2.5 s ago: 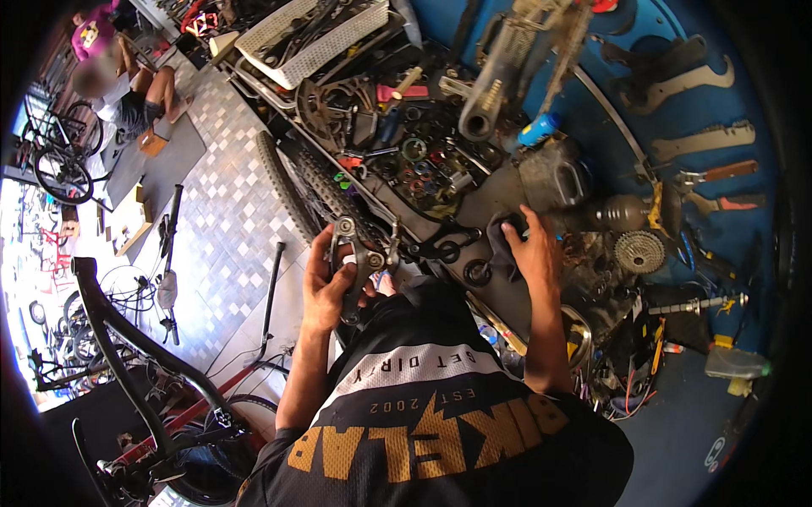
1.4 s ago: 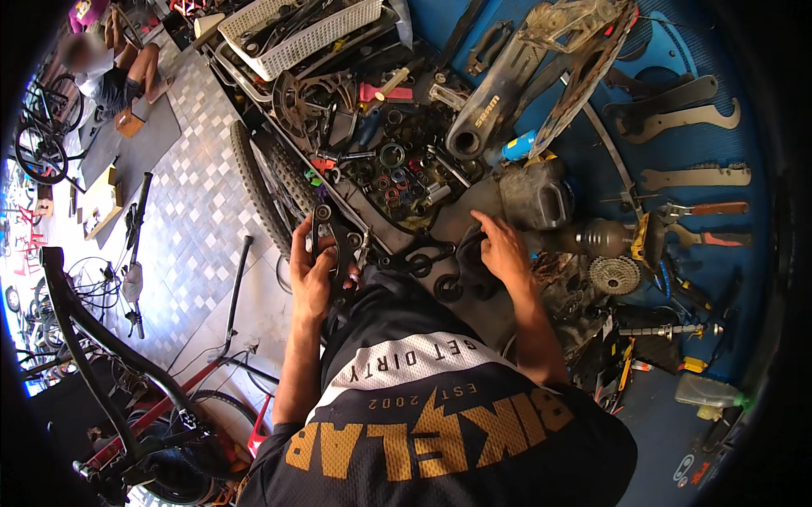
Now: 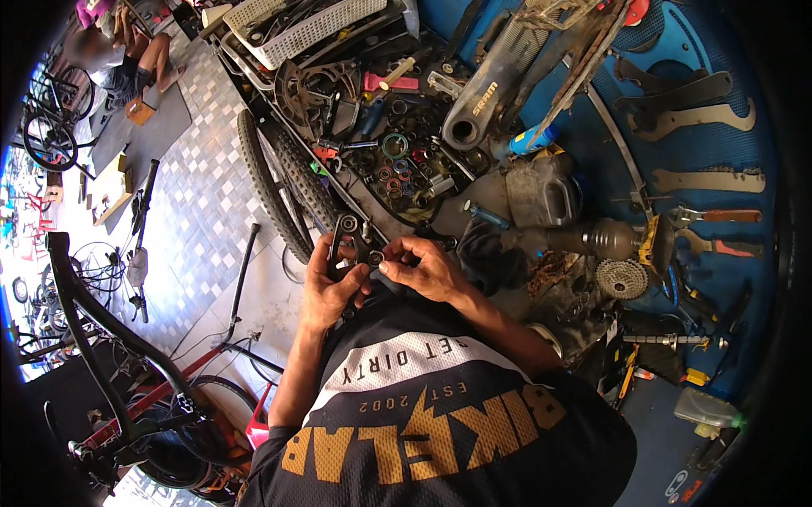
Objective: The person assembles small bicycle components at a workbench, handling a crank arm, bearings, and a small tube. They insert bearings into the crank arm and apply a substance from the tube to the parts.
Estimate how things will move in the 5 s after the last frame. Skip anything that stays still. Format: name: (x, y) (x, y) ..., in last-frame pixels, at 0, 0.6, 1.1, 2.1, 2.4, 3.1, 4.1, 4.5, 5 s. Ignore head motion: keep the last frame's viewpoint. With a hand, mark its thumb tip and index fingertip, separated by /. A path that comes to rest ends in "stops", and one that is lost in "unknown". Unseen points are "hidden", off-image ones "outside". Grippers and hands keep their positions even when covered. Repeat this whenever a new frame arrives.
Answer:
black rocker link with bearings: (354, 255) (363, 256) (361, 254) (359, 248) (346, 246) (349, 248) (367, 258) (363, 251) (317, 254)
small teal tube: (486, 215) (486, 215) (486, 215) (486, 215) (475, 212) (470, 239) (448, 281) (449, 276) (431, 182)
left hand: (367, 267)/(352, 238) (373, 274)/(358, 242) (373, 273)/(357, 239) (368, 267)/(356, 238) (348, 263)/(341, 232) (359, 280)/(337, 223) (380, 303)/(356, 238) (375, 294)/(350, 231) (326, 274)/(308, 237)
right hand: (381, 267)/(384, 263) (381, 267)/(381, 264) (379, 268)/(377, 262) (390, 259)/(391, 246) (478, 219)/(477, 198) (552, 202)/(487, 203) (489, 251)/(444, 257) (482, 246)/(444, 255) (428, 180)/(425, 180)

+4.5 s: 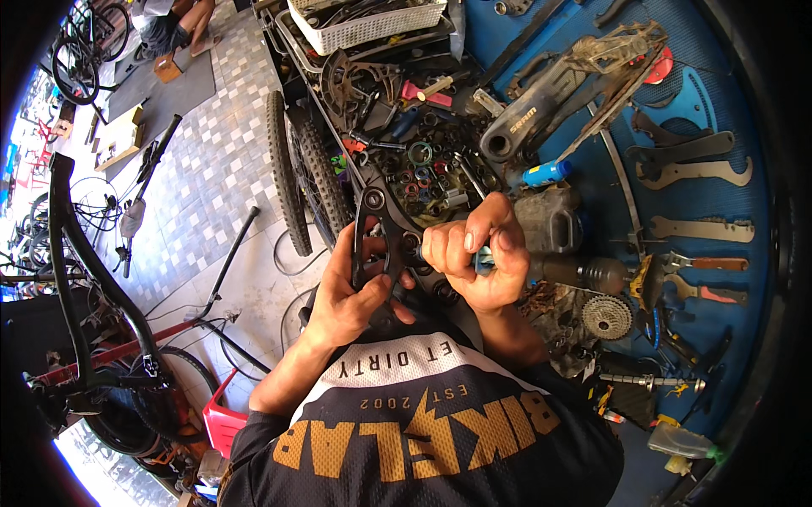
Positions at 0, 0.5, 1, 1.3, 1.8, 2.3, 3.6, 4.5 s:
black rocker link with bearings: (383, 237) (330, 236) (329, 239) (329, 238) (330, 238) (332, 239) (334, 242) (350, 231)
small teal tube: (480, 259) (457, 188) (470, 184) (479, 180) (461, 186) (450, 190) hidden (414, 228)
left hand: (388, 280)/(373, 217) (336, 257)/(324, 219) (330, 252)/(321, 223) (331, 251)/(324, 222) (331, 251)/(324, 222) (331, 251)/(325, 222) (337, 254)/(330, 225) (360, 245)/(348, 218)
right hand: (511, 237)/(473, 243) (451, 187)/(448, 188) (459, 183)/(459, 178) (468, 180)/(470, 175) (449, 187)/(451, 182) (439, 192)/(440, 187) (427, 198)/(432, 188) (383, 237)/(391, 229)

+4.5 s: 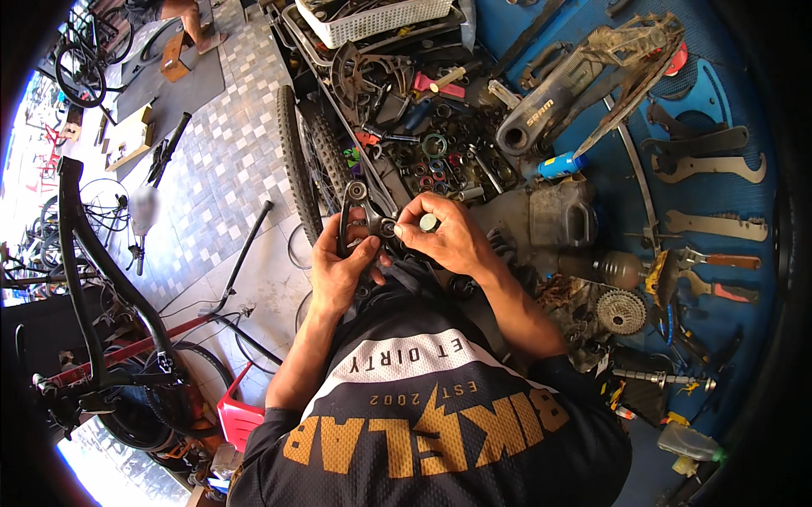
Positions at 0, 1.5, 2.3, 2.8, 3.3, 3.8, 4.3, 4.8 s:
black rocker link with bearings: (364, 226) (364, 225) (368, 216) (365, 210) (365, 209) (369, 213) (358, 208) (364, 208)
small silver bearing ring: (390, 228) (387, 223) (393, 216) (394, 212) (393, 212) (396, 215) (387, 211) (388, 205)
left hand: (375, 240)/(362, 213) (375, 230)/(357, 235) (381, 233)/(359, 237) (380, 230)/(356, 237) (380, 229)/(354, 237) (383, 232)/(356, 240) (374, 229)/(347, 235) (372, 223)/(349, 232)
right hand: (398, 232)/(406, 224) (392, 222)/(386, 218) (392, 216)/(387, 220) (388, 217)/(384, 206) (402, 215)/(388, 197) (405, 217)/(397, 205) (399, 214)/(388, 202) (403, 209)/(387, 197)

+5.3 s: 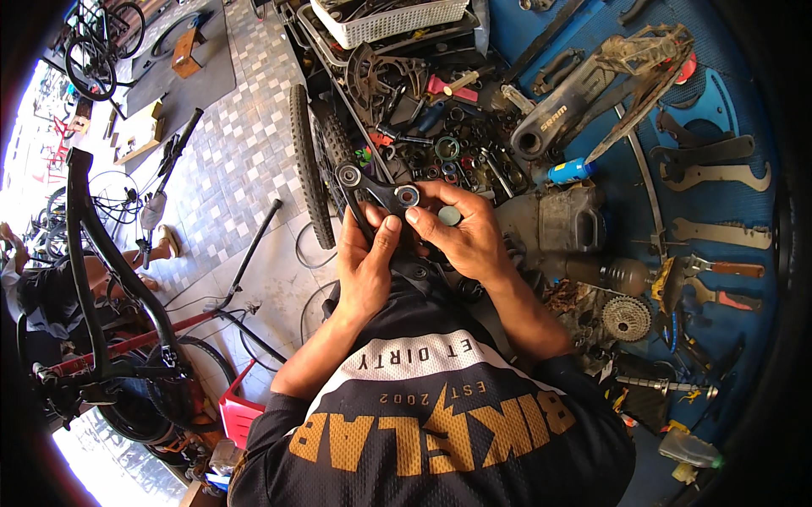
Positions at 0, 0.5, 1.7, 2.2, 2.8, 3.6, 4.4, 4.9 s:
left hand: (394, 220)/(379, 219) (398, 210)/(393, 187) (397, 197)/(395, 183) (398, 199)/(395, 193) (404, 196)/(396, 189) (398, 192)/(390, 182) (405, 188)/(384, 189) (409, 190)/(392, 178)
right hand: (410, 216)/(402, 202) (416, 217)/(414, 200) (410, 211)/(411, 193) (407, 217)/(416, 198) (405, 214)/(416, 197) (403, 213)/(411, 192) stops

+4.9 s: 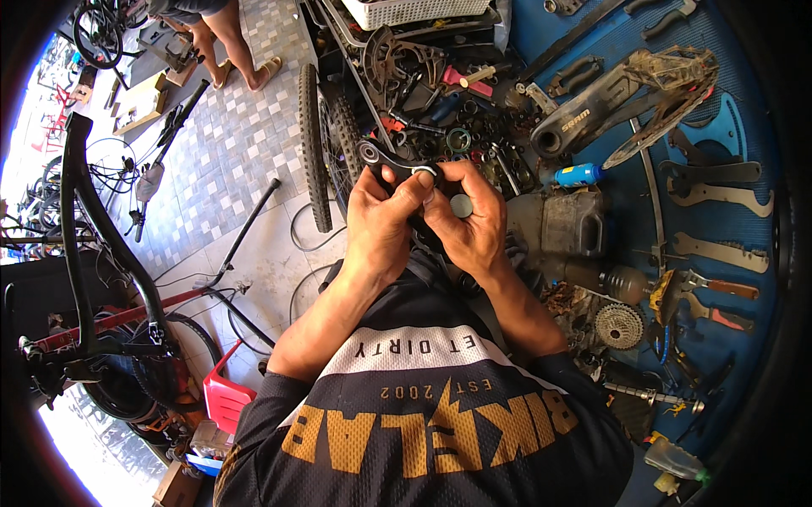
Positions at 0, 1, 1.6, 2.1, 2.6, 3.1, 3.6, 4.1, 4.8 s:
black rocker link with bearings: (400, 169) (414, 191) (435, 187) (448, 183) (444, 186) (452, 184) (451, 186) (453, 186) (406, 214)
small teal tube: (462, 205) (470, 195) (502, 189) hidden hidden hidden hidden hidden (458, 220)
small silver bearing ring: (424, 171) (433, 169) (409, 150) (407, 156) (400, 157) (417, 161) (412, 165) hidden hidden
left hand: (426, 176)/(408, 162) (394, 162)/(382, 125) (399, 154)/(399, 156) (409, 160)/(411, 154) (408, 159)/(405, 164) (403, 179)/(415, 159) (418, 180)/(416, 166) (419, 208)/(409, 202) (397, 248)/(396, 235)
right hand: (422, 195)/(429, 176) (436, 182)/(433, 176) (466, 188)/(455, 166) (466, 187)/(470, 197) (460, 194)/(466, 198) (482, 182)/(476, 190) (475, 187)/(474, 197) (472, 178)/(481, 184) (425, 221)/(434, 211)

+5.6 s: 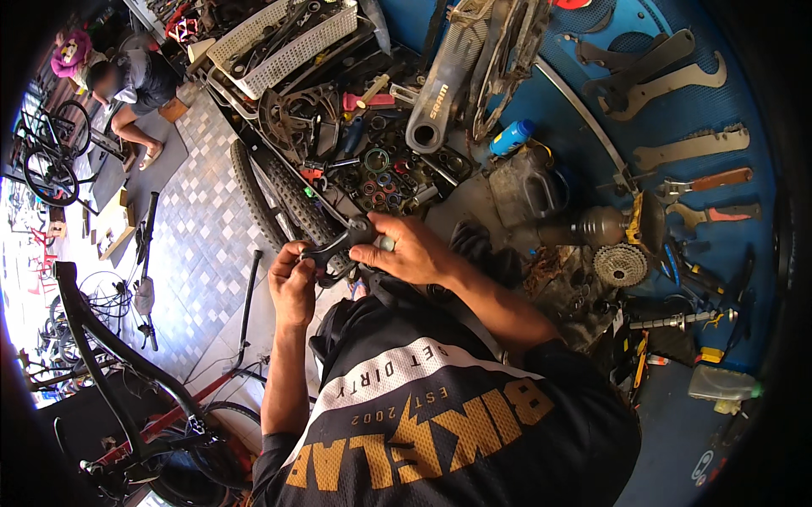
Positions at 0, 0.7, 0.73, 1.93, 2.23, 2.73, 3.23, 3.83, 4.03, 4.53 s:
black rocker link with bearings: (345, 246) (353, 264) (351, 267) (361, 247) stops
small teal tube: (386, 243) (386, 251) (383, 255) (393, 246) (393, 251) (400, 252) stops
left hand: (309, 263)/(307, 253) (335, 289)/(332, 278) (338, 293)/(335, 281) (345, 273)/(341, 265) (347, 274)/(343, 267) (352, 276)/(347, 270) (356, 279)/(353, 271) stops
right hand: (353, 256)/(357, 242) (356, 264)/(365, 250) (352, 268)/(361, 252) (361, 253)/(362, 231) (363, 263)/(367, 247) (366, 255)/(370, 250) (368, 256)/(375, 255) (367, 258)/(368, 251) stops

